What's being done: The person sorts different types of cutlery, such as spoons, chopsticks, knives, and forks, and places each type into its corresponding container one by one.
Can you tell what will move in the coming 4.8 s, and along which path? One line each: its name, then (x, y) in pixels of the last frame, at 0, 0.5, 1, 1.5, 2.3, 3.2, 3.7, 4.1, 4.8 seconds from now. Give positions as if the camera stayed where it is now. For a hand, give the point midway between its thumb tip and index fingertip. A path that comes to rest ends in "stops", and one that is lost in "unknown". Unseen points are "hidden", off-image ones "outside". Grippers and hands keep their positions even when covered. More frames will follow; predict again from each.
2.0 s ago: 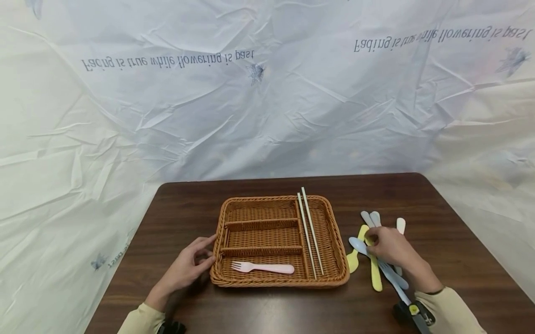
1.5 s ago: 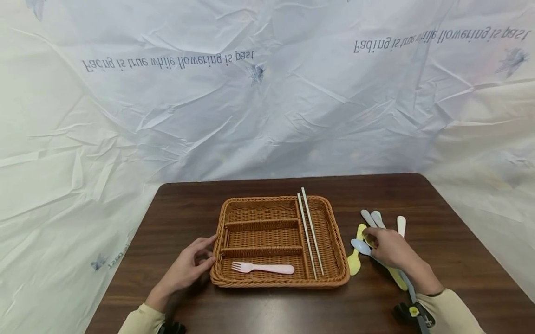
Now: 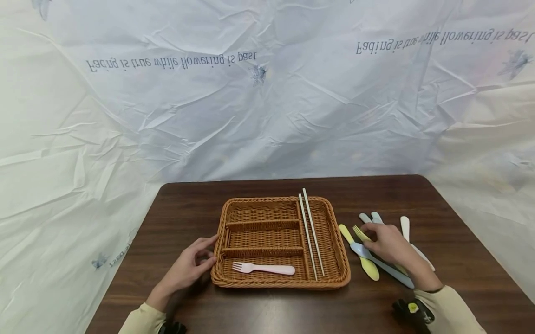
yellow plastic fork: (374, 245) (366, 238) (342, 228) (317, 216) (282, 220) (254, 231) (257, 264) stops
right hand: (366, 239) (351, 228) (332, 219) (309, 212) (272, 220) (241, 232) (242, 238) (245, 237) (256, 233)

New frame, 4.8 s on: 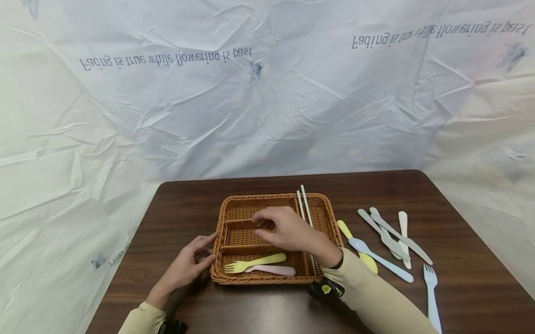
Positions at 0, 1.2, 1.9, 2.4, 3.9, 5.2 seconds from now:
right hand: (254, 230) (305, 217) (331, 217) (353, 220) (405, 231) (422, 268)

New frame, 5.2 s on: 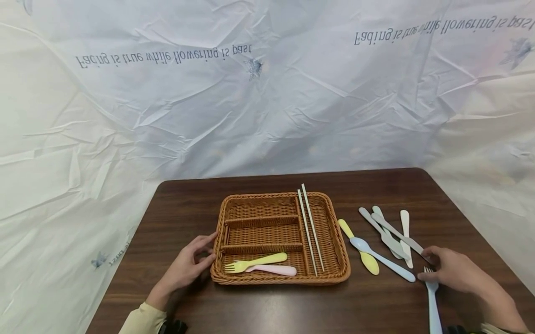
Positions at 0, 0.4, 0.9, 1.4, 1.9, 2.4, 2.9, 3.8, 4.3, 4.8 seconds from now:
blue plastic fork: (433, 301) (434, 299) (425, 275) (419, 251) (402, 233) (378, 223) (360, 215) (313, 213) (285, 221) (268, 232)
right hand: (425, 268) (428, 271) (421, 250) (405, 232) (388, 215) (367, 207) (347, 199) (301, 205) (272, 216) (255, 228)

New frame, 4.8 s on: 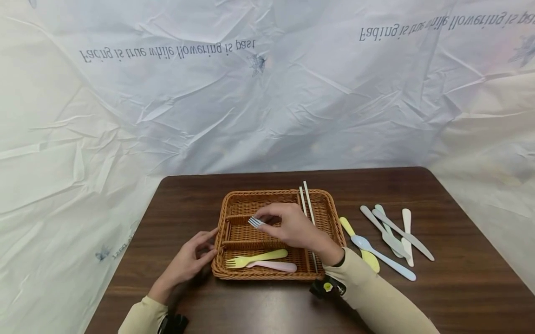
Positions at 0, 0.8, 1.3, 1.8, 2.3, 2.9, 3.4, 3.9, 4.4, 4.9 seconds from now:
blue plastic fork: (269, 229) (274, 260) stops
right hand: (256, 225) (248, 232) (250, 230) (267, 221) (291, 210) (325, 201) (350, 203) (367, 208) (378, 214) (381, 218)

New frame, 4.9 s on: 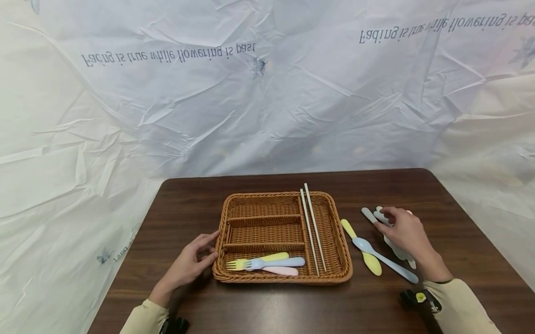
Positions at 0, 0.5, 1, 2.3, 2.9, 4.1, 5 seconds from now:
pale blue plastic knife: (374, 222) (374, 222) (380, 227) (380, 227) (381, 217) (336, 197) (299, 203)
right hand: (383, 219) (383, 225) (382, 229) (384, 229) (385, 218) (337, 197) (298, 204)

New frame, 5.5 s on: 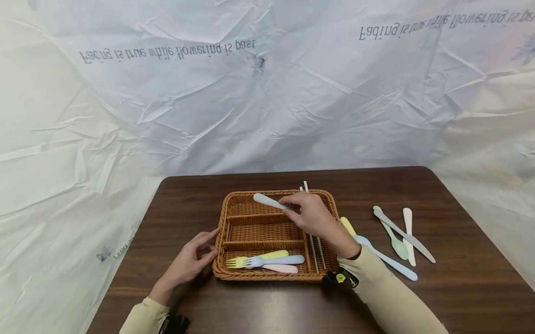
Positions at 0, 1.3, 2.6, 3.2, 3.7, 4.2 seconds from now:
pale blue plastic knife: (283, 207) (258, 222) (264, 238) stops
right hand: (282, 210) (255, 225) (270, 215) (288, 206) (308, 195) (333, 192)

